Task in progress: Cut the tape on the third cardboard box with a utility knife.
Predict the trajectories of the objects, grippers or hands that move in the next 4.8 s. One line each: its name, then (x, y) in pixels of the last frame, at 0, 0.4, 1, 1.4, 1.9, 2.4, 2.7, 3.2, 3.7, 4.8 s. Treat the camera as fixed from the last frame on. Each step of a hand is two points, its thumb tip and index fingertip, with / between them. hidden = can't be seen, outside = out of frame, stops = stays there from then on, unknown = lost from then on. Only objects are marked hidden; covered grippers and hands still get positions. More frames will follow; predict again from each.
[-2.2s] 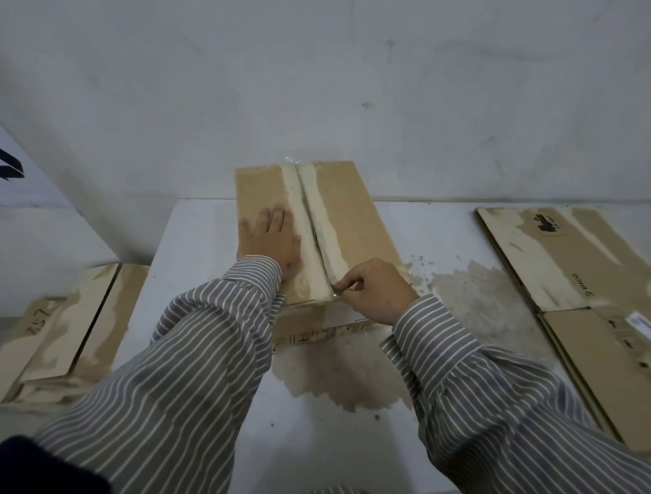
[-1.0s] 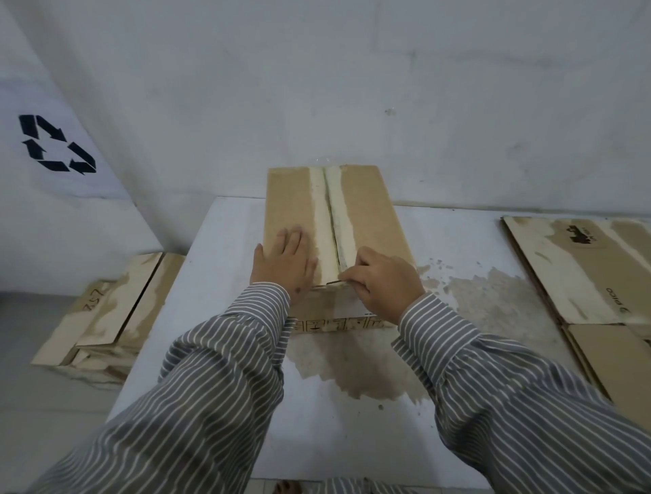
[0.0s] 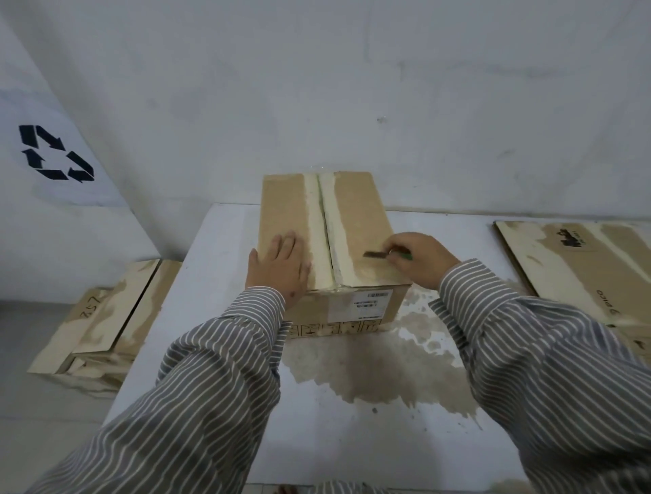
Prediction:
brown cardboard box with white label: (328, 250) (324, 252) (309, 252) (299, 245) stops
green utility knife: (389, 255) (372, 250) (382, 189) (395, 211) (389, 200) (384, 199) (391, 193) (385, 196) (384, 198) (380, 194)
left hand: (305, 259)/(297, 232) (305, 249)/(295, 228) (321, 252)/(302, 221) (367, 227)/(353, 197) (376, 234)/(359, 203) stops
right hand: (388, 253)/(380, 254) (373, 251)/(374, 262) (385, 197)/(387, 209) (388, 218)/(387, 225) (394, 213)/(388, 211) (383, 211)/(378, 212) (396, 208)/(389, 206) (392, 208)/(381, 208) stops

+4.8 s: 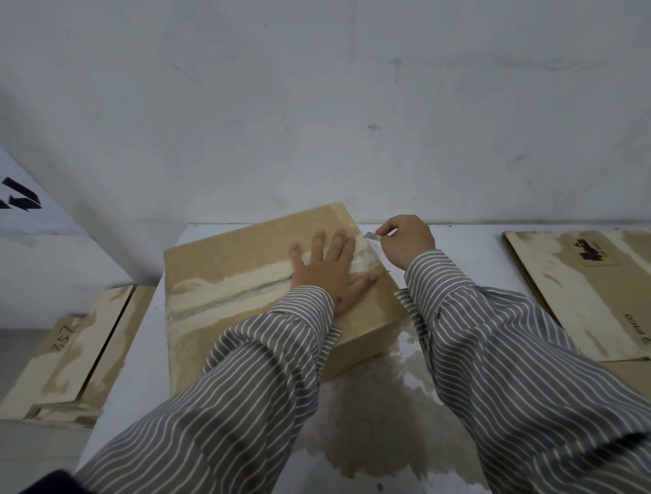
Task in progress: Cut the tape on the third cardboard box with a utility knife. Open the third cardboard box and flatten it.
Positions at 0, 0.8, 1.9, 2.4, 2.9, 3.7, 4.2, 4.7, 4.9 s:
brown cardboard box with white label: (282, 289) (281, 289) (285, 301) (284, 298) (297, 297) (316, 310) (311, 311) (313, 317) (323, 311)
green utility knife: (377, 236) (383, 257) (443, 376) (453, 396) hidden hidden hidden hidden hidden
left hand: (375, 271)/(351, 231) (375, 273)/(351, 232) (414, 303)/(353, 249) (376, 358)/(364, 282) (387, 338)/(329, 278) (355, 367)/(309, 285) (336, 379)/(301, 287) (333, 397)/(305, 290) (331, 377)/(301, 284)
right hand: (390, 235)/(376, 234) (385, 254)/(379, 255) (426, 356)/(436, 370) (386, 264)/(372, 242) (396, 310)/(381, 282) (364, 369)/(358, 299) (354, 337)/(360, 318) (371, 340)/(363, 295) (469, 294)/(433, 306)

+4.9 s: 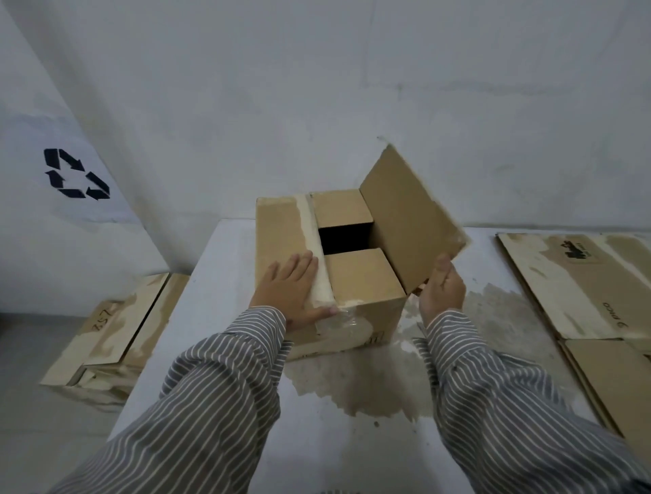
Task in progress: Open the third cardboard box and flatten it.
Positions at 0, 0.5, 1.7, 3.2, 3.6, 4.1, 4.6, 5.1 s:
brown cardboard box with white label: (334, 269) (335, 270) (314, 266) (332, 274) (332, 289) (343, 276) (302, 231) (353, 242)
left hand: (338, 310)/(317, 252) (339, 309)/(330, 258) (246, 280)/(226, 257) (287, 276)/(259, 230) (285, 256)/(254, 240) (239, 268)/(244, 288) (201, 216)/(210, 232) (294, 166)/(304, 172)
right hand: (447, 257)/(421, 271) (387, 267)/(393, 246) (316, 253)/(331, 241) (324, 195)/(338, 166) (332, 212)/(352, 200) (259, 258)/(276, 238) (243, 194)/(260, 180) (336, 202)/(336, 174)

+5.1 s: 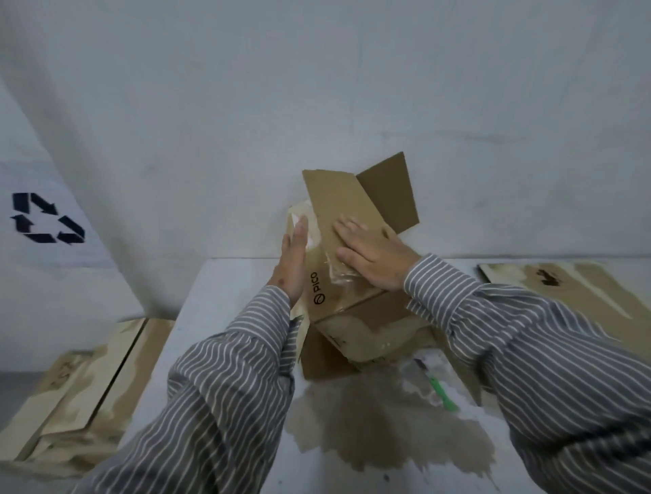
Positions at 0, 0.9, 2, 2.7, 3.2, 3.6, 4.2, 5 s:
brown cardboard box with white label: (356, 285) (410, 294) (393, 290) (410, 274) (398, 277) (402, 275) (416, 275) (437, 298)
left hand: (298, 215)/(302, 216) (360, 227)/(371, 222) (357, 330)/(352, 286) (401, 325)/(390, 280) (371, 305)/(354, 265) (334, 258)/(266, 244) (368, 239)/(328, 196) (396, 244)/(390, 205)
right hand: (337, 247)/(334, 218) (438, 229)/(431, 212) (413, 218)/(412, 204) (452, 223)/(455, 194) (414, 274)/(419, 246) (463, 253)/(508, 241) (495, 225)/(520, 211) (481, 228)/(477, 204)

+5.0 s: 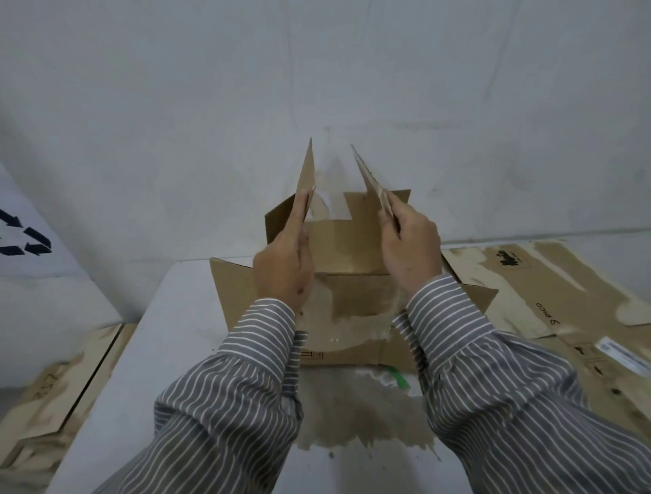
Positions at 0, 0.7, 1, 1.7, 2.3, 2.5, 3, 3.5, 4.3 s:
brown cardboard box with white label: (348, 273) (342, 271) (344, 267) (335, 273) (334, 304) (335, 369) (333, 366) stops
left hand: (303, 224)/(296, 188) (293, 264)/(271, 211) (332, 256)/(327, 230) (329, 269)/(323, 262) (332, 289)/(327, 269) (325, 342)/(319, 322) (325, 322)/(317, 302) (323, 309)/(313, 289) (326, 385)/(307, 356)
right hand: (382, 203)/(384, 182) (370, 223)/(368, 199) (394, 223)/(417, 188) (351, 256)/(357, 253) (342, 282)/(352, 266) (336, 339)/(343, 318) (333, 321)/(339, 303) (334, 306)/(338, 287) (338, 375)/(345, 347)

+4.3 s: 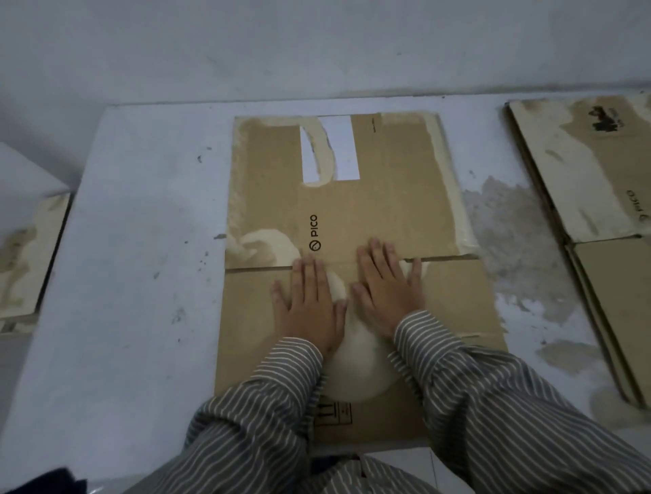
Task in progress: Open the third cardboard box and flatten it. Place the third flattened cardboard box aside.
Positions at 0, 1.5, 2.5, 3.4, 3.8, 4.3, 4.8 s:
brown cardboard box with white label: (346, 265) (363, 273) outside outside outside outside outside
left hand: (341, 296)/(314, 255) (229, 244)/(223, 226) (533, 185)/(512, 174) (648, 211)/(620, 202) (605, 231)/(570, 221) outside outside/(645, 226)
right hand: (354, 278)/(363, 242) (489, 232)/(488, 223) outside outside outside outside outside

